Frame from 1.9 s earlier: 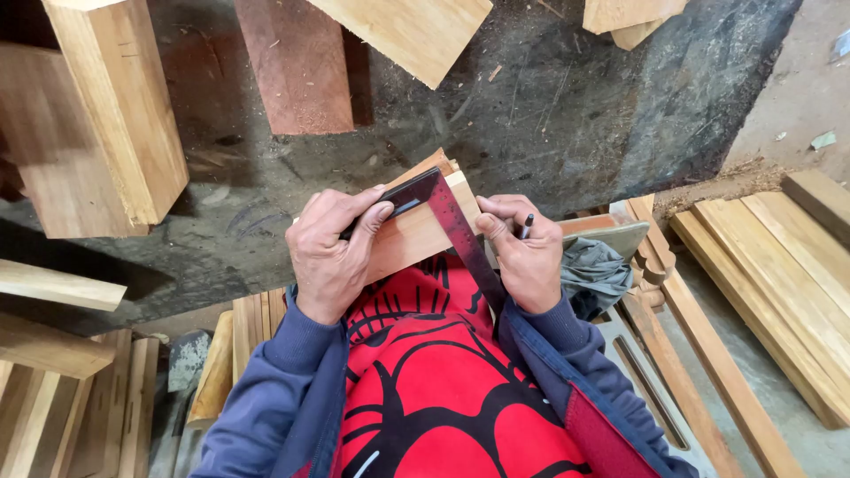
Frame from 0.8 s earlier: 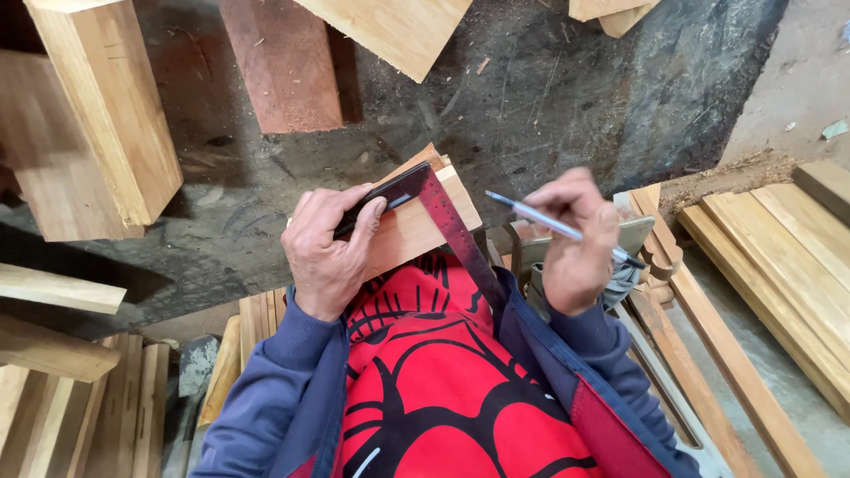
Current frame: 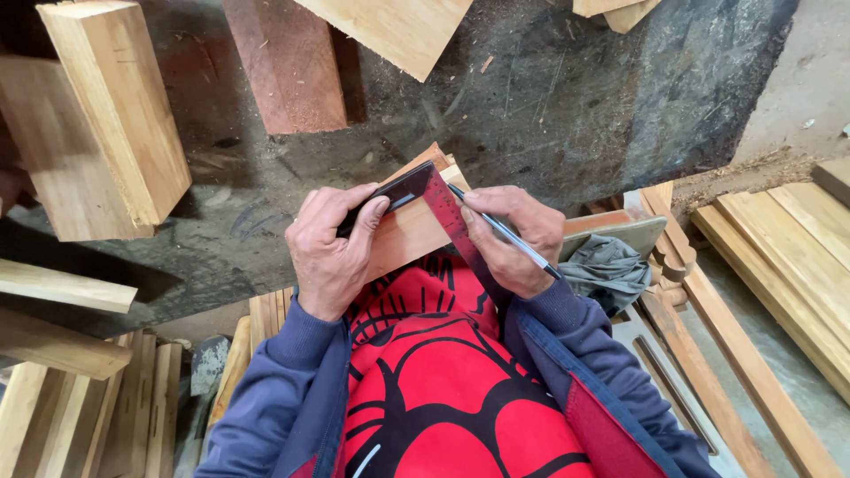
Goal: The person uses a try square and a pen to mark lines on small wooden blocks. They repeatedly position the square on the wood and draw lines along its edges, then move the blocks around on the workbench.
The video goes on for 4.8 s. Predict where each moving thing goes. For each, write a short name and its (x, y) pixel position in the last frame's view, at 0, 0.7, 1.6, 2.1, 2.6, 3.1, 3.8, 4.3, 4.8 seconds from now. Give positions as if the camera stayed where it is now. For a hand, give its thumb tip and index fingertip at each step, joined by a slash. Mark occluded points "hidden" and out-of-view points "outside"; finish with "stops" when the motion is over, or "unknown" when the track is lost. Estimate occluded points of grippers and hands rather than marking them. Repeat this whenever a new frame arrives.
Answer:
metal try square with black handle: (446, 212) (450, 215) (481, 251) (815, 415) (657, 233) (375, 160) (402, 186) (407, 188) (411, 191)
ballpoint pen: (505, 232) (531, 261) (620, 347) outside (674, 340) (501, 222) stops
pale yellow wooden block: (404, 234) (406, 232) (423, 248) (411, 259) (417, 223) (395, 256) (419, 246) stops
left hand: (381, 198)/(378, 188) (384, 198)/(377, 187) (385, 223)/(380, 217) (401, 246)/(476, 263) (412, 288)/(341, 249) (463, 301)/(411, 242) (456, 268)/(451, 239) stops
right hand: (467, 208)/(468, 203) (489, 230)/(490, 230) (585, 296)/(549, 300) (693, 439)/(701, 394) (630, 314)/(639, 310) (449, 234)/(451, 216) (451, 228)/(448, 218) stops

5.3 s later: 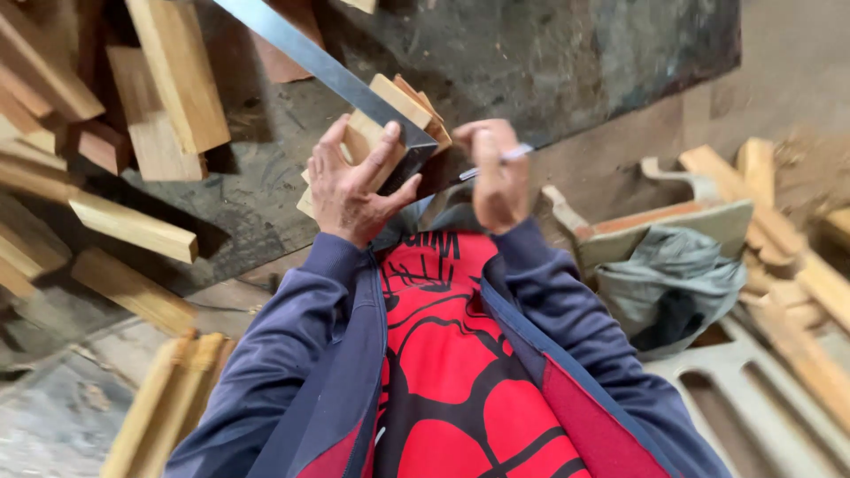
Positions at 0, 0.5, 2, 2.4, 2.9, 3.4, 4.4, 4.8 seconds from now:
metal try square with black handle: (348, 85) (326, 87) (341, 87) (468, 19) (508, 19) outside outside (557, 34)
ballpoint pen: (494, 162) (393, 109) (451, 143) (520, 98) (607, 41) outside hidden hidden
pale yellow wooden block: (365, 143) (323, 165) (325, 156) (351, 157) (162, 182) outside outside outside
left hand: (419, 176)/(394, 130) (409, 174)/(379, 131) (410, 176)/(382, 132) (371, 207)/(311, 144) (199, 234)/(219, 180) (491, 6)/outside (405, 206)/(332, 137) unknown
right hand: (484, 133)/(456, 136) (382, 112)/(374, 95) (426, 152)/(445, 158) (546, 95)/(538, 86) (594, 51)/(603, 18) outside (604, 23)/outside (587, 75)/(637, 53)

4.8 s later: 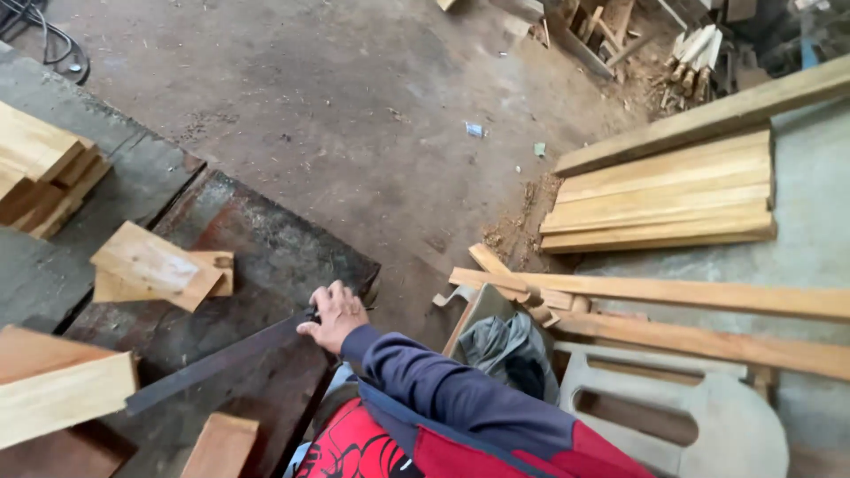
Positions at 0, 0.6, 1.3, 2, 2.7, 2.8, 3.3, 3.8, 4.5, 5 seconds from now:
metal try square with black handle: (246, 349) (231, 407) (301, 347) (165, 476) (170, 462) (169, 463) (172, 461) (174, 459) outside outside
ballpoint pen: hidden (395, 314) (419, 349) (282, 433) (271, 443) (269, 444) (272, 444) (270, 444) (203, 436) (185, 456)
reddish-brown wooden block with a knot: (219, 451) (219, 451) (237, 468) (199, 477) outside outside outside outside outside outside
right hand: (302, 330)/(319, 303) (367, 310)/(370, 317) (410, 321)/(403, 323) (241, 459)/(243, 450) (240, 456)/(237, 462) (240, 457)/(237, 463) (240, 455)/(241, 464) (239, 457)/(240, 465) (194, 447)/(183, 435) (181, 464)/(169, 467)

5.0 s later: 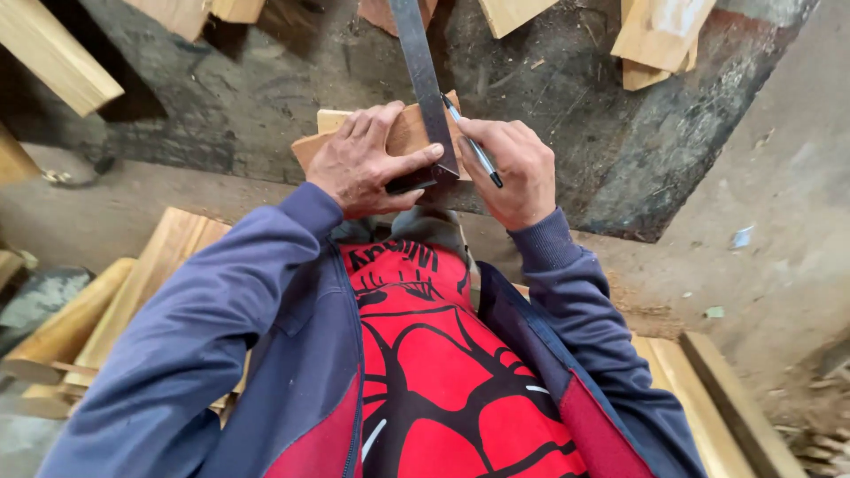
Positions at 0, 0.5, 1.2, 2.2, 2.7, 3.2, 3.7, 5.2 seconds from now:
metal try square with black handle: (426, 90) (425, 84) (428, 89) (728, 196) (602, 309) (475, 162) (466, 147) (473, 137)
ballpoint pen: (473, 143) (472, 140) (477, 168) (694, 313) (594, 254) (509, 205) (502, 190) (508, 186)
reddish-brown wooden block with a knot: (385, 141) (377, 147) (379, 149) (416, 115) (408, 153) (423, 141) (421, 135) (433, 125)
left hand: (422, 190)/(438, 150) (419, 189)/(444, 150) (420, 190)/(437, 148) (415, 167)/(379, 110) (415, 161)/(406, 187) (432, 114)/(438, 115) (431, 98)/(437, 87) (437, 91)/(444, 80)
right hand: (461, 140)/(458, 129) (459, 139)/(457, 130) (468, 166)/(461, 159) (673, 274)/(704, 264) (623, 318)/(624, 309) (484, 176)/(482, 184) (486, 162)/(489, 151) (492, 158)/(493, 149)

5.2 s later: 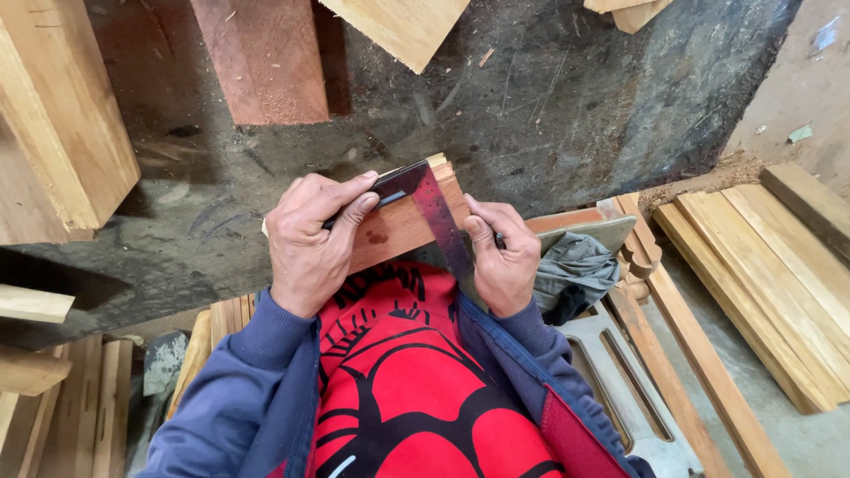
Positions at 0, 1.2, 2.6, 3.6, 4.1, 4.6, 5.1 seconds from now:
metal try square with black handle: (437, 212) (438, 217) (438, 227) (675, 308) (386, 163) (387, 142) (393, 135)
ballpoint pen: (499, 240) (499, 242) (498, 296) (635, 426) (472, 275) (463, 262) (470, 265)
reddish-brown wooden block with a knot: (385, 226) (386, 227) (387, 239) (361, 249) (356, 252) (341, 227) (342, 223)
left hand: (371, 193)/(373, 177) (374, 196)/(375, 179) (373, 200)/(372, 187) (386, 276)/(381, 217) (403, 285)/(384, 232) (391, 267)/(414, 243) (407, 264)/(419, 234)
right hand: (469, 215)/(467, 198) (469, 215)/(468, 200) (484, 291)/(482, 283) (618, 384)/(637, 352) (429, 262)/(433, 248) (421, 250)/(418, 250) (431, 245)/(421, 243)

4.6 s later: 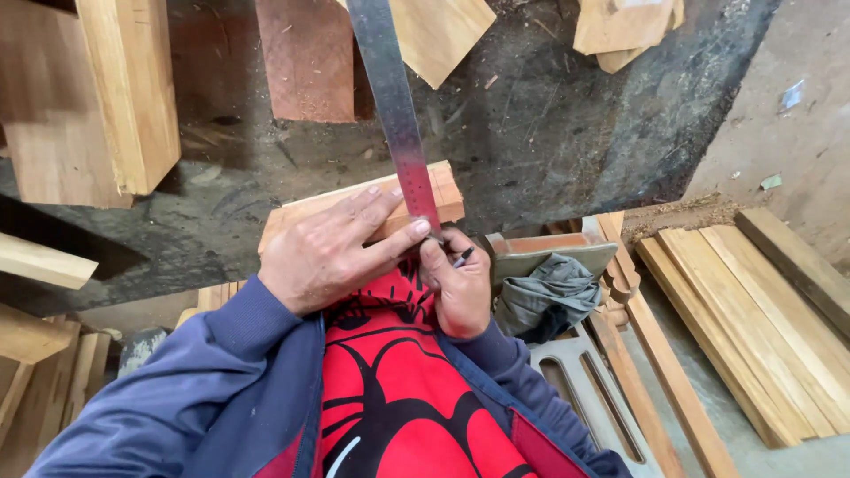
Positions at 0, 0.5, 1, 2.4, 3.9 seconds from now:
metal try square with black handle: (405, 146) (410, 141) (410, 141) (418, 147) (722, 302)
ballpoint pen: (461, 259) (467, 260) (468, 259) (479, 264) (663, 383)
reddish-brown wooden block with a knot: (361, 212) (363, 210) (364, 206) (356, 220) (358, 180)
left hand: (400, 253)/(423, 232) (414, 251)/(427, 225) (415, 247)/(427, 225) (405, 253)/(429, 227) (362, 139)/(434, 179)
right hand: (424, 245)/(422, 246) (435, 240)/(425, 238) (435, 241)/(427, 239) (468, 263)/(474, 248) (654, 347)/(638, 366)

